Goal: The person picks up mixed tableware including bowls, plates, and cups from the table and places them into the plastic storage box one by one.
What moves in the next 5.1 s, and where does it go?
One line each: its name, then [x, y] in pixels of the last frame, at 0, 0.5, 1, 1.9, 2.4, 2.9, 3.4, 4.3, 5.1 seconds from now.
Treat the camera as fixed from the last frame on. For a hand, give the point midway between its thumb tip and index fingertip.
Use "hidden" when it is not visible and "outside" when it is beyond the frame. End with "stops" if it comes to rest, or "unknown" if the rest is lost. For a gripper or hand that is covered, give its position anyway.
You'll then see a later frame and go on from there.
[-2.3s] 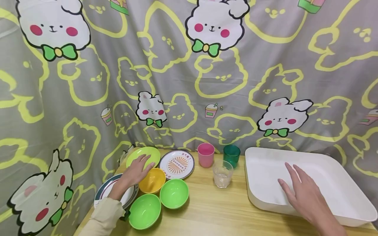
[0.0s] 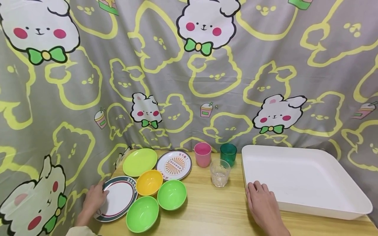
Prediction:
white plate with dark teal rim: [115, 199] [111, 197] [107, 193] [123, 172] [132, 160] [146, 154] [159, 148] [173, 149] [195, 155]
left hand: [102, 187] [94, 186] [87, 182] unknown

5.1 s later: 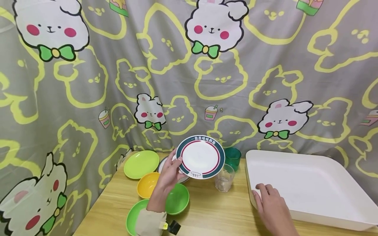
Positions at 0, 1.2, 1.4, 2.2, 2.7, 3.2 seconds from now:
white plate with dark teal rim: [200, 157] [218, 165] [219, 166] [224, 171] [242, 169] [273, 170]
left hand: [180, 153] [198, 160] [199, 160] [204, 165] [183, 156] [152, 149]
right hand: [256, 191] [236, 157] [238, 159] [244, 161] [264, 159] [299, 160]

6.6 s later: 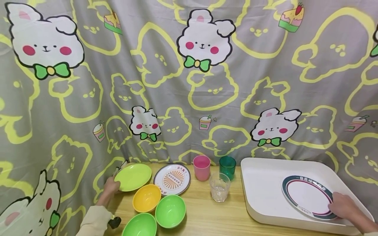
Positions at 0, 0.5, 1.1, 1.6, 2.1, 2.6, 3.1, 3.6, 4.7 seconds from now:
lime green plate: hidden [131, 177] [133, 171] [140, 167] [147, 166] [152, 166] [159, 166] [170, 170] [192, 174]

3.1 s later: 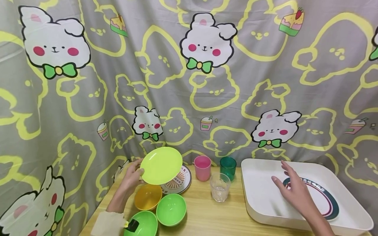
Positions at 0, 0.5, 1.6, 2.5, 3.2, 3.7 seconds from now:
lime green plate: [161, 165] [171, 169] [192, 173] [207, 181] [212, 185] [217, 184]
left hand: [142, 165] [151, 167] [173, 169] [187, 176] [192, 178] [196, 182]
right hand: [279, 170] [263, 170] [242, 171] [226, 173] [229, 179] [234, 177]

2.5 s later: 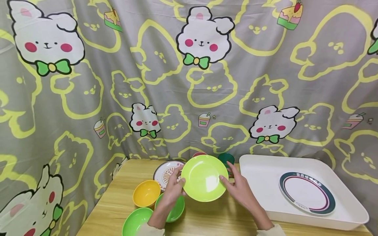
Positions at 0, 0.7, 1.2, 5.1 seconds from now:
lime green plate: [204, 178] [210, 181] [214, 181] hidden
left hand: [184, 173] [190, 175] [194, 178] [157, 161]
right hand: [224, 170] [227, 175] [232, 173] unknown

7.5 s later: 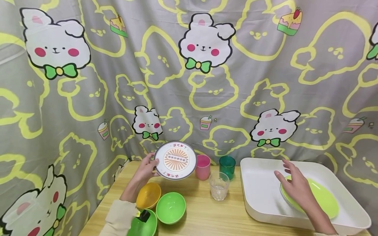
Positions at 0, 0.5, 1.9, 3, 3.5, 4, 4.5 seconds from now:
white plate with orange sunburst: [175, 160] [184, 163] [208, 174] [222, 179] [245, 176] [275, 180] [303, 185]
left hand: [158, 158] [166, 161] [190, 170] [203, 179] [190, 177] [169, 176] [154, 179]
right hand: [281, 167] [266, 164] [232, 169] [241, 172] [266, 167] [298, 172] [327, 169]

